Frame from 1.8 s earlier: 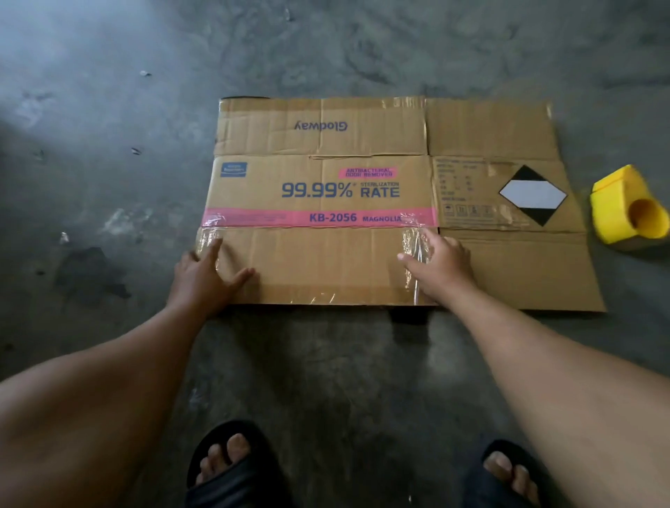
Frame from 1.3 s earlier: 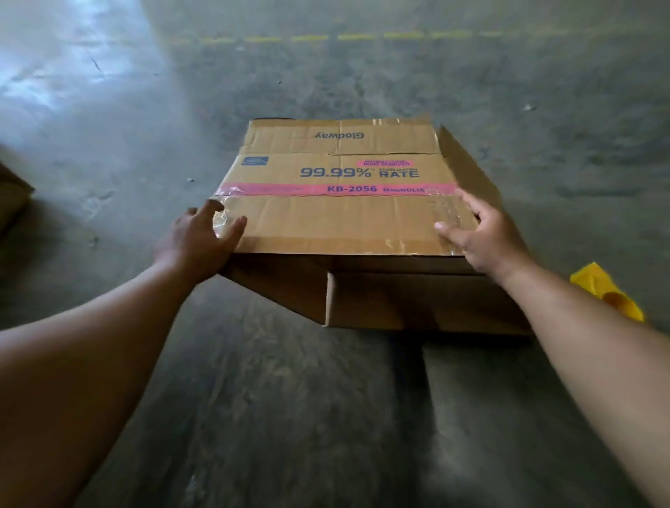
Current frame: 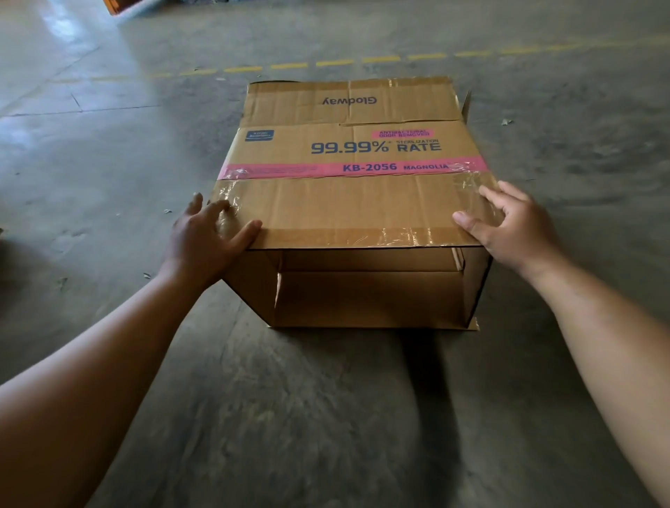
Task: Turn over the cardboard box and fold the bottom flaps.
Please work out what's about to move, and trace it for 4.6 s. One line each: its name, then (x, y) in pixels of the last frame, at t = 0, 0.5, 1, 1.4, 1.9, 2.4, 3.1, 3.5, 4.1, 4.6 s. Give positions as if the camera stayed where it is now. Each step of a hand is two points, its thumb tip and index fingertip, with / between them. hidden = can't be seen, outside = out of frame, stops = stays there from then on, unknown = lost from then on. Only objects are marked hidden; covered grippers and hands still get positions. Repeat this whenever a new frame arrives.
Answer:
brown cardboard box: (361, 199) (355, 203) (356, 202) (359, 202) (358, 99) (360, 185) (377, 204) (374, 198) (363, 190) (338, 190)
left hand: (259, 226)/(231, 208) (242, 262)/(225, 248) (242, 290)/(248, 277) (232, 245)/(234, 229) (169, 85)/(178, 96) (154, 63)/(162, 46) (211, 96)/(212, 63) (237, 132)/(245, 113) (269, 167)/(248, 129) (274, 172)/(255, 130)
right hand: (455, 216)/(481, 188) (459, 254)/(501, 228) (463, 279)/(470, 264) (484, 237)/(486, 228) (552, 72)/(550, 63) (543, 40)/(539, 12) (506, 81)/(489, 56) (479, 100)/(491, 55) (336, 81)/(350, 25) (286, 80)/(310, 15)

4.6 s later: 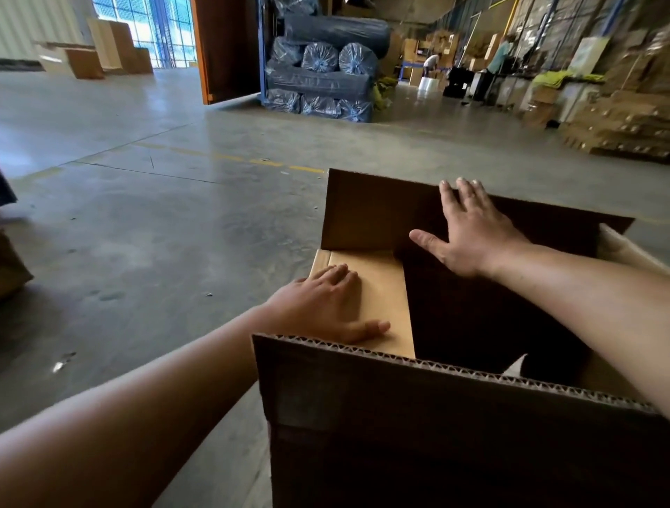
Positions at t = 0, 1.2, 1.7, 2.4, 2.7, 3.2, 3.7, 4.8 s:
brown cardboard box: (455, 367) (476, 378) (498, 386) (550, 387) (563, 398) (607, 454) (615, 501) (534, 448)
left hand: (380, 325)/(356, 264) (383, 324)/(357, 268) (501, 227)/(452, 205) (566, 250)/(526, 199) (578, 262)/(538, 204) (618, 266)/(557, 221) (567, 328)/(487, 264) (462, 362)/(429, 274)
right hand: (413, 231)/(446, 178) (464, 251)/(480, 191) outside/(666, 263) (542, 343)/(531, 308) (558, 353)/(546, 315) outside/(630, 296) (660, 390)/(564, 296) (536, 290)/(551, 244)

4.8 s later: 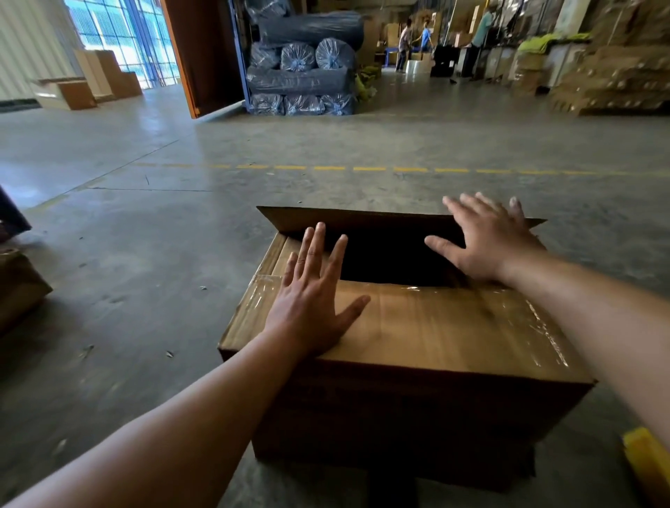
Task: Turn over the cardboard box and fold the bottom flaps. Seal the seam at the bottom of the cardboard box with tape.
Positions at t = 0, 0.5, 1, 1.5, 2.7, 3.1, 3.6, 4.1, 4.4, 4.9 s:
brown cardboard box: (403, 340) (399, 348) (398, 354) (403, 379) (394, 387) (393, 407) (380, 397) (401, 392) (400, 392) (377, 397)
yellow tape dispenser: (649, 464) (649, 464) (649, 464) (649, 464) (649, 464) (649, 464) (649, 464) (649, 464) (669, 472) (589, 353)
left hand: (368, 294)/(339, 232) (371, 310)/(352, 271) (308, 302)/(283, 268) (316, 319)/(287, 277) (395, 368)/(360, 307) (391, 373)/(363, 324) (443, 370)/(428, 332) (502, 388)/(479, 340) (503, 388)/(480, 338) (478, 383)/(462, 343)
right hand: (429, 235)/(448, 199) (420, 310)/(426, 275) (488, 316)/(503, 287) (498, 327)/(516, 296) (465, 380)/(508, 332) (441, 375)/(462, 335) (475, 384)/(478, 344) (628, 454)/(643, 444) (656, 494)/outside (603, 361)/(596, 334)

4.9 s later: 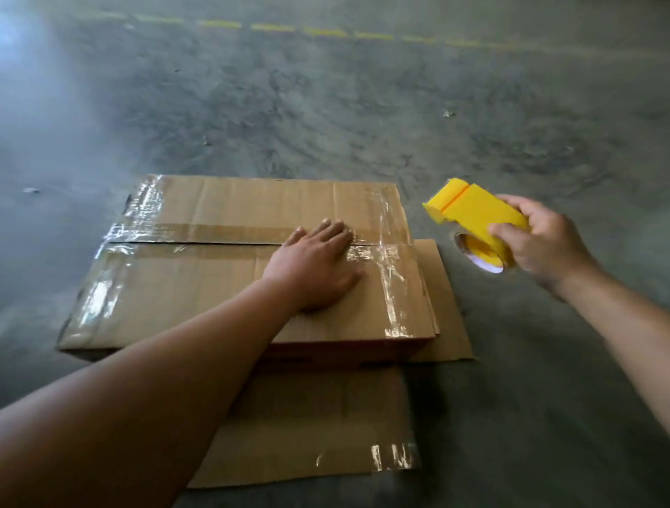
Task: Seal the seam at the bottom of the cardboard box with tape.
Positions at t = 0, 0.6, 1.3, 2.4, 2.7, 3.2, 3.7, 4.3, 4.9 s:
brown cardboard box: (267, 293) (287, 289) stops
yellow tape dispenser: (479, 222) (140, 182) (77, 194) (135, 211) (181, 213) (156, 209) (134, 212) (135, 214) (154, 212)
left hand: (366, 265)/(355, 224) (139, 225)/(159, 224) (87, 185)/(128, 206) (120, 207)/(128, 218) (122, 207)/(129, 219) (90, 203)/(101, 218) (94, 225)/(101, 237) (108, 238)/(120, 248) (172, 250)/(136, 201)
right hand: (490, 226)/(489, 199) (183, 201)/(173, 153) (138, 209)/(114, 165) (174, 222)/(161, 184) (210, 227)/(210, 184) (179, 222)/(182, 178) (156, 222)/(160, 180) (156, 224)/(165, 181) (167, 222)/(168, 179)

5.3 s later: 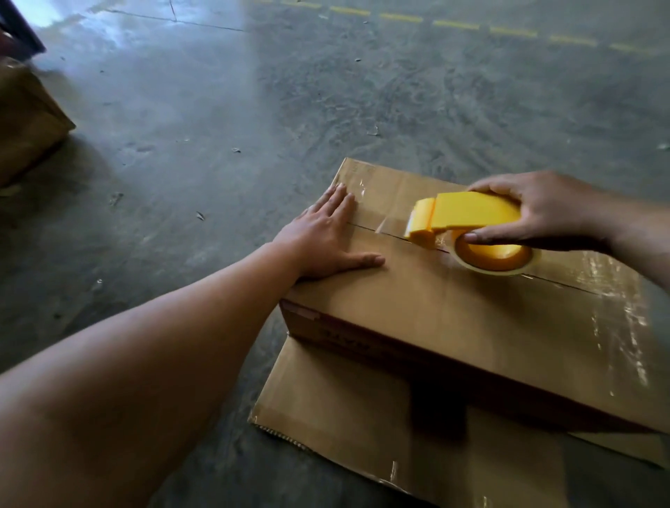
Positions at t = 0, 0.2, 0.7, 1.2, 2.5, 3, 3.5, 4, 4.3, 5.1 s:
yellow tape dispenser: (473, 224) (527, 241) (525, 241) (594, 261) outside outside outside outside outside outside
left hand: (383, 258)/(350, 189) (384, 258)/(351, 190) (485, 298)/(446, 215) (493, 300)/(453, 218) (566, 345)/(531, 250) (572, 351)/(536, 256) outside/(628, 287) outside outside outside
right hand: (467, 239)/(461, 192) (528, 261)/(513, 210) (516, 255)/(509, 199) (589, 280)/(572, 218) outside outside outside outside outside outside

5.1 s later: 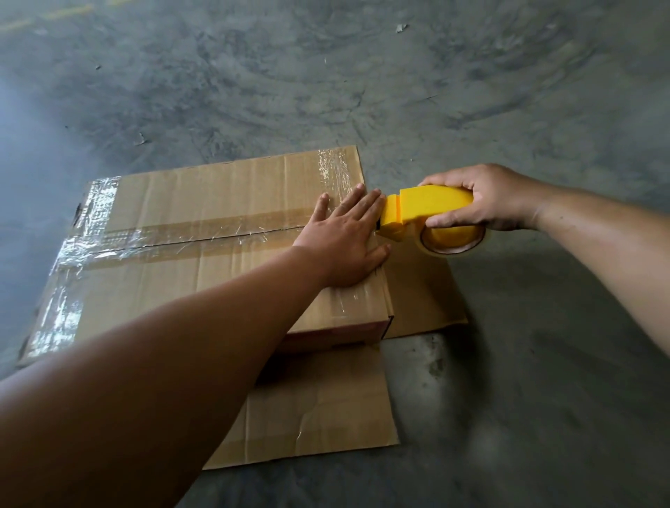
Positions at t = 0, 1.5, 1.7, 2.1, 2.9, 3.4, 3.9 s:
yellow tape dispenser: (432, 213) (394, 172) (348, 167) (292, 180) (240, 162) (320, 195) (317, 196)
left hand: (391, 240)/(381, 188) (310, 151)/(327, 185) (288, 153)/(327, 189) (249, 178)/(274, 195) (223, 176)/(226, 173) (311, 164)/(316, 168) (327, 131)/(328, 133)
right hand: (432, 222)/(418, 183) (382, 201)/(386, 136) (339, 199)/(337, 122) (283, 212)/(284, 133) (227, 189)/(244, 114) (286, 210)/(342, 175) (273, 212)/(343, 170)

